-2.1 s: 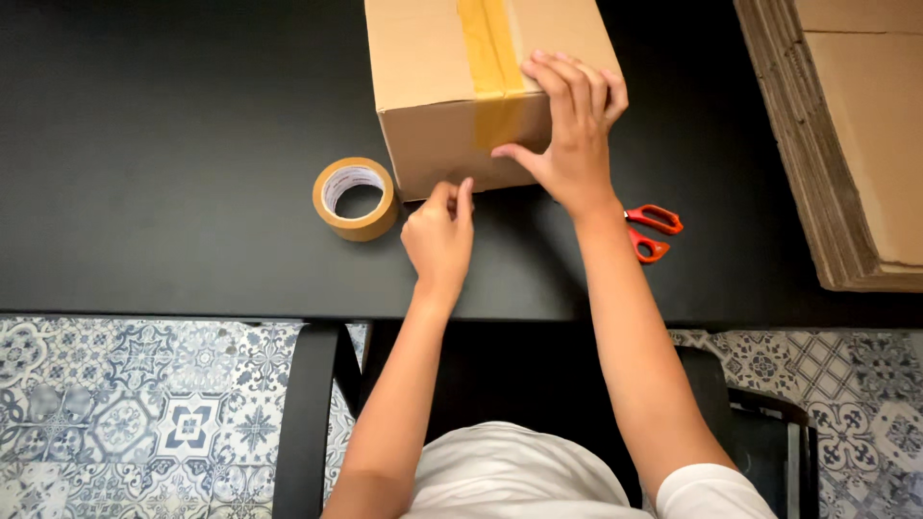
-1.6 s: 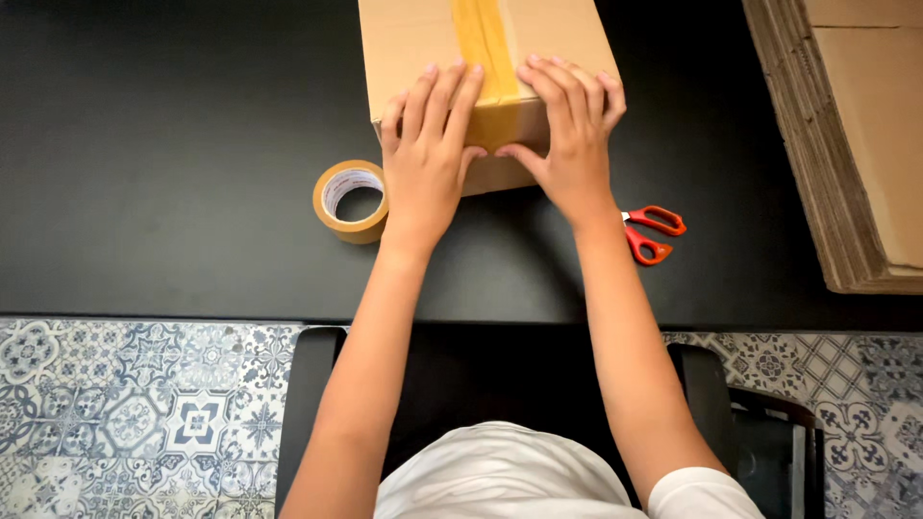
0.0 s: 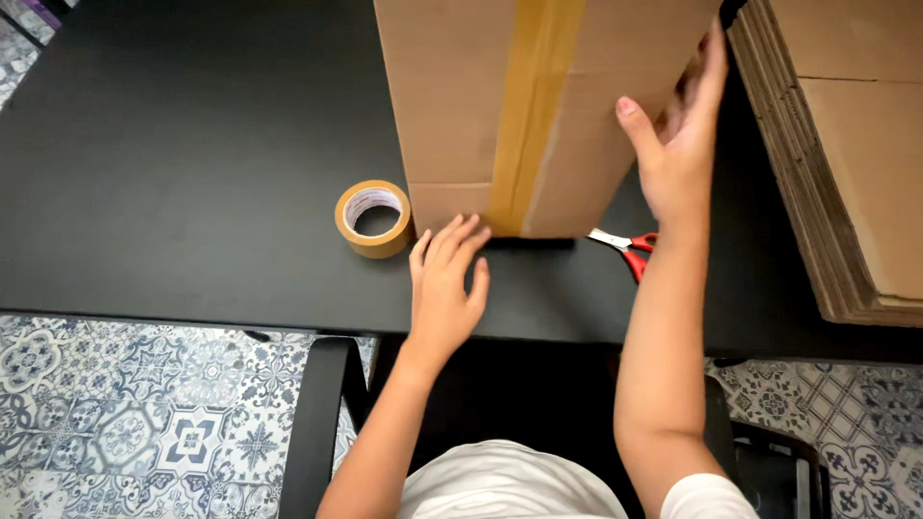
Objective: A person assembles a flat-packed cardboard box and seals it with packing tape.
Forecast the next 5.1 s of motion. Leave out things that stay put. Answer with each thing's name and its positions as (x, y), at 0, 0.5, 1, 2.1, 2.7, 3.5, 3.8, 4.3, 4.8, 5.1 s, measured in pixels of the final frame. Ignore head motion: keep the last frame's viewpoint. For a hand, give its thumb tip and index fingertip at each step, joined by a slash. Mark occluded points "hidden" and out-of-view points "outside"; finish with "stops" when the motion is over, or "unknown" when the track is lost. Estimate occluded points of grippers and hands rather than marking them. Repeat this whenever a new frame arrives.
brown cardboard box: (531, 94) (517, 84) (502, 74) (534, 138) (507, 124) (498, 104) stops
roll of tan packing tape: (374, 218) (374, 218) (374, 218) (374, 218) (374, 218) (374, 218) (374, 218) (374, 218) (374, 218) (332, 125)
left hand: (480, 262)/(490, 234) (479, 215)/(471, 175) (464, 36)/outside (477, 246)/(412, 208) (348, 183)/(369, 165) (435, 202)/(442, 153) (443, 214)/(445, 160) (448, 209)/(446, 137) (360, 239)/(343, 193) (351, 186)/(338, 177)

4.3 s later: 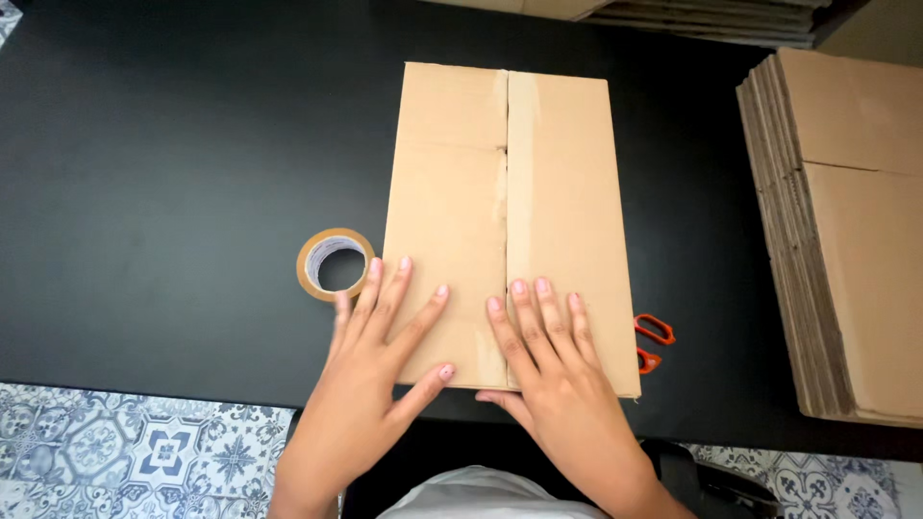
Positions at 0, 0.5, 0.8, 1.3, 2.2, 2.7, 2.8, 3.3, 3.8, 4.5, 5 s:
roll of tan packing tape: (336, 264) (336, 264) (332, 243) (513, 249) (529, 274) (526, 274) (526, 274) (527, 273) (524, 273) (516, 287) (516, 298)
left hand: (450, 370)/(451, 291) (350, 327)/(334, 280) (344, 284)/(330, 277) (508, 323)/(492, 299) (540, 344)/(514, 322) (530, 338)/(505, 329) (530, 339)/(507, 326) (531, 337)/(517, 315) (535, 343)/(507, 330) (537, 364)/(507, 341) (542, 375)/(508, 348)
right hand: (474, 397)/(489, 304) (493, 402)/(495, 315) (494, 404)/(493, 318) (496, 401)/(505, 329) (550, 430)/(560, 432) (533, 326)/(567, 277) (532, 328)/(566, 282) (538, 325)/(564, 295) (571, 289)/(563, 291) (704, 386)/(669, 343) (542, 301)/(547, 273)

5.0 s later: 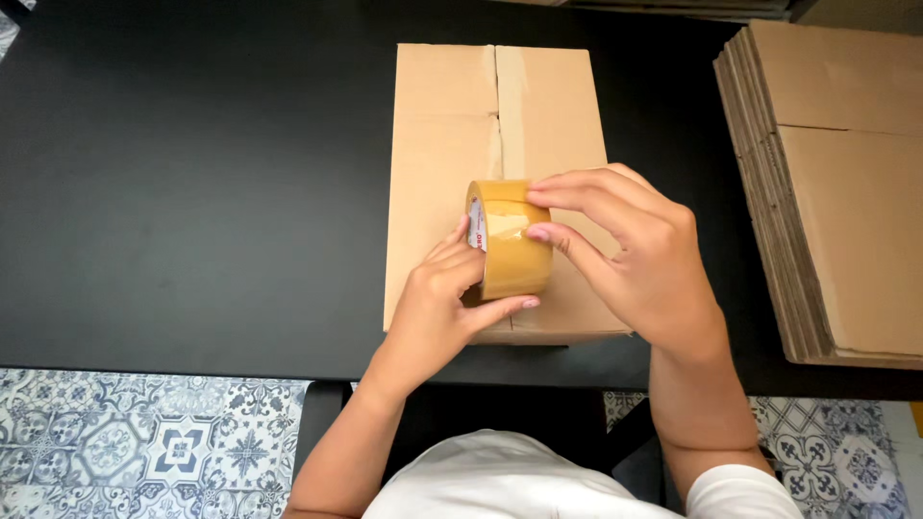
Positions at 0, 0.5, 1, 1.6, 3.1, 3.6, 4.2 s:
brown cardboard box: (503, 192) (503, 192) (503, 192) (506, 189) (484, 205) (480, 178) (480, 178)
roll of tan packing tape: (509, 239) (513, 244) (515, 245) (506, 214) (391, 164) (392, 158) (458, 86)
left hand: (535, 305)/(504, 284) (537, 309)/(480, 300) (537, 306)/(466, 303) (538, 316)/(509, 249) (347, 115)/(383, 139) (347, 118)/(371, 137) (507, 60)/(470, 71)
right hand: (530, 226)/(532, 200) (544, 201)/(529, 186) (585, 191)/(540, 192) (513, 125)/(515, 126) (456, 196)/(461, 199) (462, 165)/(465, 167) (632, 95)/(632, 106)

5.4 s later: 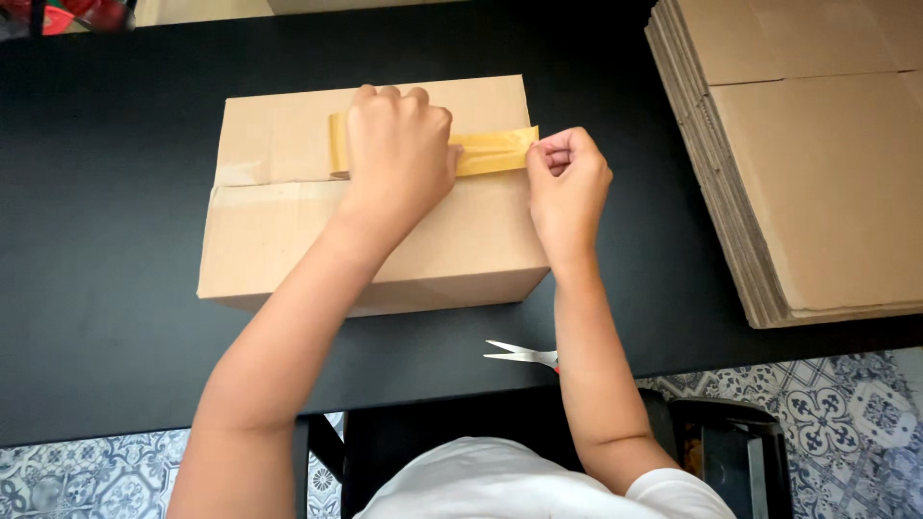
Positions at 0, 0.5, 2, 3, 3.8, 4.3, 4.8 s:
brown cardboard box: (378, 195) (378, 195) (378, 195) (378, 195) (379, 203) (411, 200) (422, 202)
roll of tan packing tape: (369, 144) (381, 139) (386, 140) (385, 136) (282, 155) (303, 156) (275, 175)
left hand: (458, 146)/(422, 137) (465, 148)/(428, 146) (456, 153)/(446, 154) (336, 153)/(376, 68) (241, 128)/(318, 85) (279, 185)/(259, 143) (258, 204)/(234, 147)
right hand: (540, 150)/(537, 156) (590, 154)/(585, 156) (490, 202)/(507, 140) (396, 221)/(454, 128) (415, 216)/(481, 132) (426, 195)/(463, 115) (369, 219)/(419, 136)

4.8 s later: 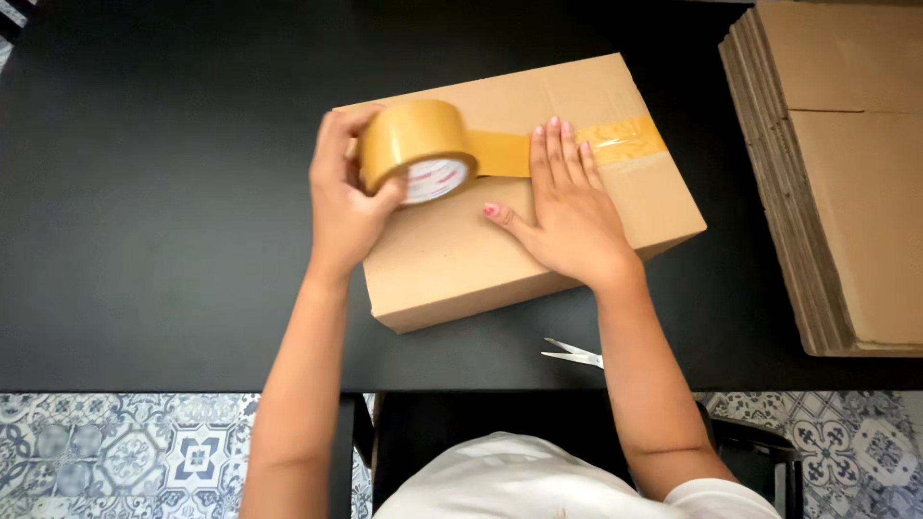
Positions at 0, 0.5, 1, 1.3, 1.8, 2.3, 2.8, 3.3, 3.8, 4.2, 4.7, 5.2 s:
brown cardboard box: (516, 187) (516, 187) (516, 187) (516, 187) (516, 187) (516, 187) (516, 187) (494, 194) (460, 146) (441, 121) (457, 158) (457, 158)
roll of tan packing tape: (418, 151) (402, 159) (389, 166) (332, 176) (276, 215) (257, 224) (284, 254) (300, 262) (344, 279) (477, 256) (476, 262) (476, 267)
left hand: (394, 178)/(388, 119) (395, 179)/(373, 153) (385, 186)/(338, 127) (339, 174)/(318, 143) (236, 248)/(300, 181) (223, 254)/(278, 185) (251, 283)/(298, 219) (274, 279)/(305, 233) (356, 298)/(337, 242) (485, 294)/(467, 258) (488, 281)/(484, 275) (482, 286)/(473, 276)
right hand: (485, 206)/(538, 128) (488, 211)/(536, 124) (431, 237)/(471, 141) (432, 242)/(470, 147) (429, 246)/(453, 153) (429, 251)/(448, 147) (428, 250)/(439, 163) (339, 302)/(356, 199) (412, 262)/(334, 233) (495, 212)/(442, 203) (478, 224)/(443, 200) (597, 262)/(584, 247)

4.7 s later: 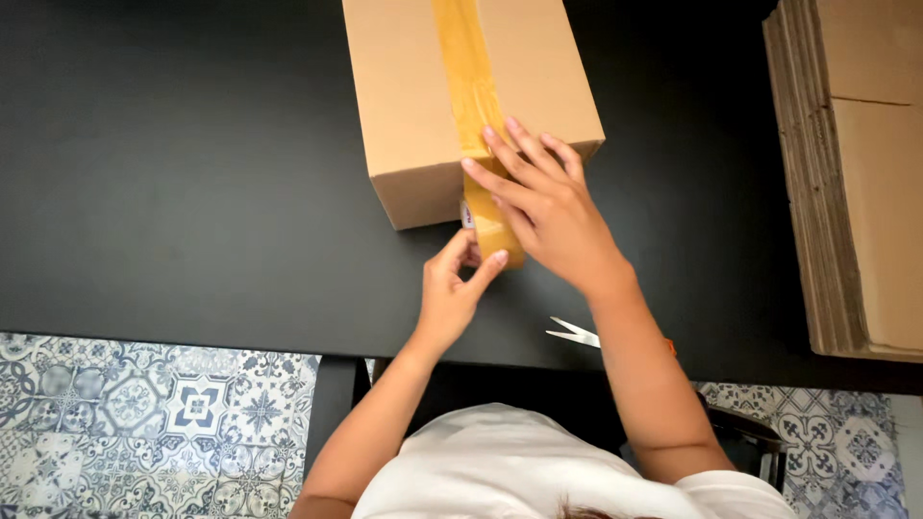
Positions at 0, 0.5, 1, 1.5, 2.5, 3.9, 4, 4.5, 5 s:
roll of tan packing tape: (493, 234) (491, 238) (492, 243) (493, 239) (500, 258) (502, 261) (513, 269) (647, 269) (697, 248)
red-handled scissors: (600, 342) (600, 342) (624, 345) (564, 295) (589, 215) (571, 231) (586, 246) (715, 294) (749, 292)
left hand: (504, 254)/(500, 248) (496, 258)/(487, 248) (496, 262)/(481, 244) (499, 263)/(488, 253) (500, 282)/(494, 279) (501, 294)/(495, 289) (513, 303)/(505, 293) (647, 295)/(639, 277) (697, 294)/(698, 278)
right hand: (500, 193)/(465, 164) (620, 242)/(608, 226) (632, 384)/(632, 344) (592, 319)/(578, 286) (621, 245)/(606, 209) (609, 239)/(583, 227) (622, 260)/(601, 239) (714, 318)/(719, 291) (716, 317)/(747, 322)

